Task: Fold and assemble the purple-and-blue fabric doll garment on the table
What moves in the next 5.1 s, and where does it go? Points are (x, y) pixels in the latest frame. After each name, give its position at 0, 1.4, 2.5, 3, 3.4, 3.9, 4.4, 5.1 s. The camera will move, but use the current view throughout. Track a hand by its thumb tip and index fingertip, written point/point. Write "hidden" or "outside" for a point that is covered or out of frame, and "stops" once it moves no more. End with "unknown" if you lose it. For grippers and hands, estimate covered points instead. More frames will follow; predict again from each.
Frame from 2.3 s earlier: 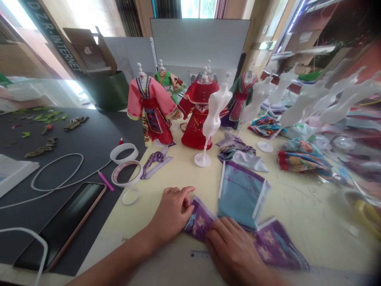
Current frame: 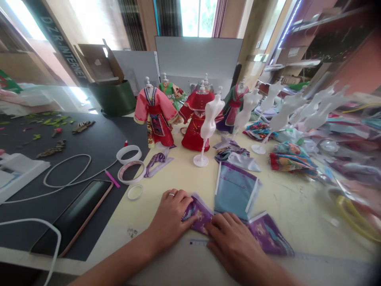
purple-and-blue fabric doll garment: (232, 205) (234, 196) stops
left hand: (197, 213)/(194, 203) (192, 211)/(192, 206) stops
right hand: (212, 241)/(209, 237) (207, 195)/(206, 199) (205, 198)/(200, 199) (205, 200)/(200, 202) (204, 202)/(198, 201) (203, 201)/(197, 206) (201, 203)/(195, 205) (201, 205)/(196, 205)

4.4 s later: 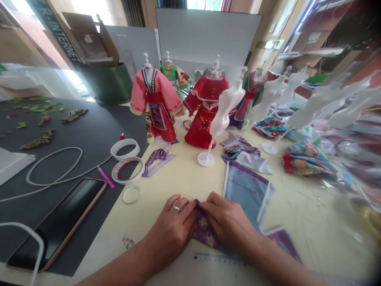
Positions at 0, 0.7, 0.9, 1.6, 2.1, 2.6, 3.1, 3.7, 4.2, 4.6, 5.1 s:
purple-and-blue fabric doll garment: (245, 206) (245, 207) (245, 206) (247, 206) (247, 199) (245, 206) (243, 207) (243, 211) (247, 217) (247, 225) (243, 223)
left hand: (194, 219)/(201, 212) (196, 218)/(201, 210) (196, 218)/(201, 210) (196, 220)/(199, 213) (198, 222)/(202, 216) (197, 221)/(201, 216) (197, 221)/(202, 215) (206, 234)/(205, 210) (203, 231)/(205, 210) (210, 247)/(215, 221) (202, 238)/(217, 235)
right hand: (208, 210)/(201, 211) (208, 212)/(201, 211) (206, 213)/(201, 211) (212, 207)/(203, 208) (222, 214)/(218, 220) (223, 220)/(217, 224) (224, 225)/(214, 225) (224, 234)/(213, 227) (229, 255)/(219, 232) outside/(277, 261) outside/(283, 280)

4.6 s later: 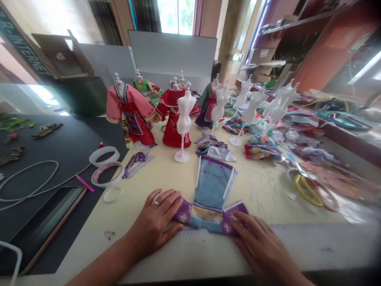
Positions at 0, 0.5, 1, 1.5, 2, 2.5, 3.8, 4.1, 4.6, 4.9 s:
purple-and-blue fabric doll garment: (210, 199) (208, 200) (205, 205) (204, 204) (211, 206) stops
left hand: (181, 221)/(185, 201) (174, 216)/(188, 213) (182, 230)/(196, 220) (226, 260)/(236, 256) (223, 251)/(231, 257) (230, 264)/(244, 263) (243, 277)/(245, 262) (239, 268)/(246, 268) (244, 271)/(250, 270) (242, 270)/(250, 271)
right hand: (239, 238)/(231, 220) (244, 236)/(235, 233) (236, 265)/(229, 266) (257, 250)/(246, 244) (266, 257)/(256, 252) (256, 258)/(247, 253) (262, 252)/(253, 247) (262, 250)/(254, 247) (262, 249)/(253, 247) (262, 247)/(252, 242)

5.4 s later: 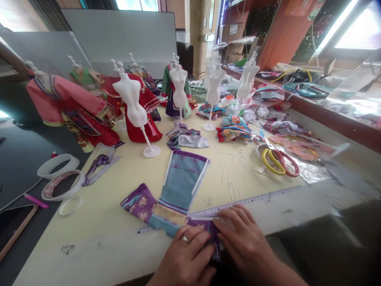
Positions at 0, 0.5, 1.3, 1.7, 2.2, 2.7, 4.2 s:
purple-and-blue fabric doll garment: (176, 199) (175, 200) (165, 199) (167, 198) stops
left hand: (213, 259)/(217, 246) (135, 194)/(131, 183) (167, 231)/(174, 215) (192, 259)/(192, 233) (191, 256)/(191, 228) (201, 285)/(202, 244) (194, 219)/(197, 221)
right hand: (224, 231)/(214, 225) (223, 233)/(214, 222) (208, 235)/(199, 226) (210, 234)/(199, 224) (211, 243)/(201, 231) (212, 241)/(201, 232) (205, 222)/(200, 228)

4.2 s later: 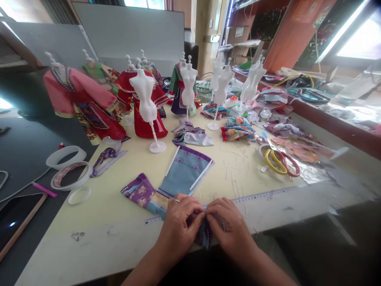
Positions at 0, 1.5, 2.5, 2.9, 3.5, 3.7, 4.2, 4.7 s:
left hand: (201, 212)/(204, 213) (196, 211)/(200, 220) (196, 212)/(199, 221) (194, 210)/(196, 219) (194, 215)/(198, 213) (197, 217)/(203, 215) (195, 218)/(201, 220) (195, 215)/(199, 220)
right hand: (212, 214)/(207, 220) (208, 212)/(206, 222) (209, 211)/(205, 222) (209, 217)/(209, 222) (207, 213)/(208, 222) (206, 214)/(205, 223) stops

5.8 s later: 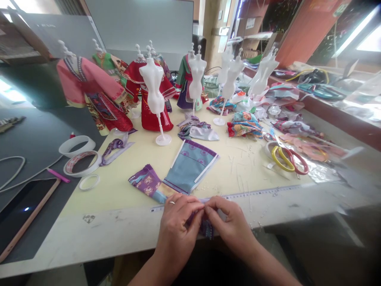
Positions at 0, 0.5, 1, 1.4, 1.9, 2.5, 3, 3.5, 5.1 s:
left hand: (199, 208)/(205, 207) (198, 203)/(203, 199) (204, 210)/(211, 197) (201, 201)/(208, 192) (197, 203)/(203, 191) (191, 204)/(200, 196) (192, 212)/(196, 211) (193, 217)/(200, 219) (171, 196)/(172, 201)
right hand: (208, 208)/(206, 217) (207, 206)/(206, 215) (206, 205)/(205, 212) (211, 201)/(208, 209) (210, 207)/(208, 214) (205, 209)/(206, 216) (204, 210)/(207, 219) (202, 215)/(203, 223) (213, 213)/(214, 221)

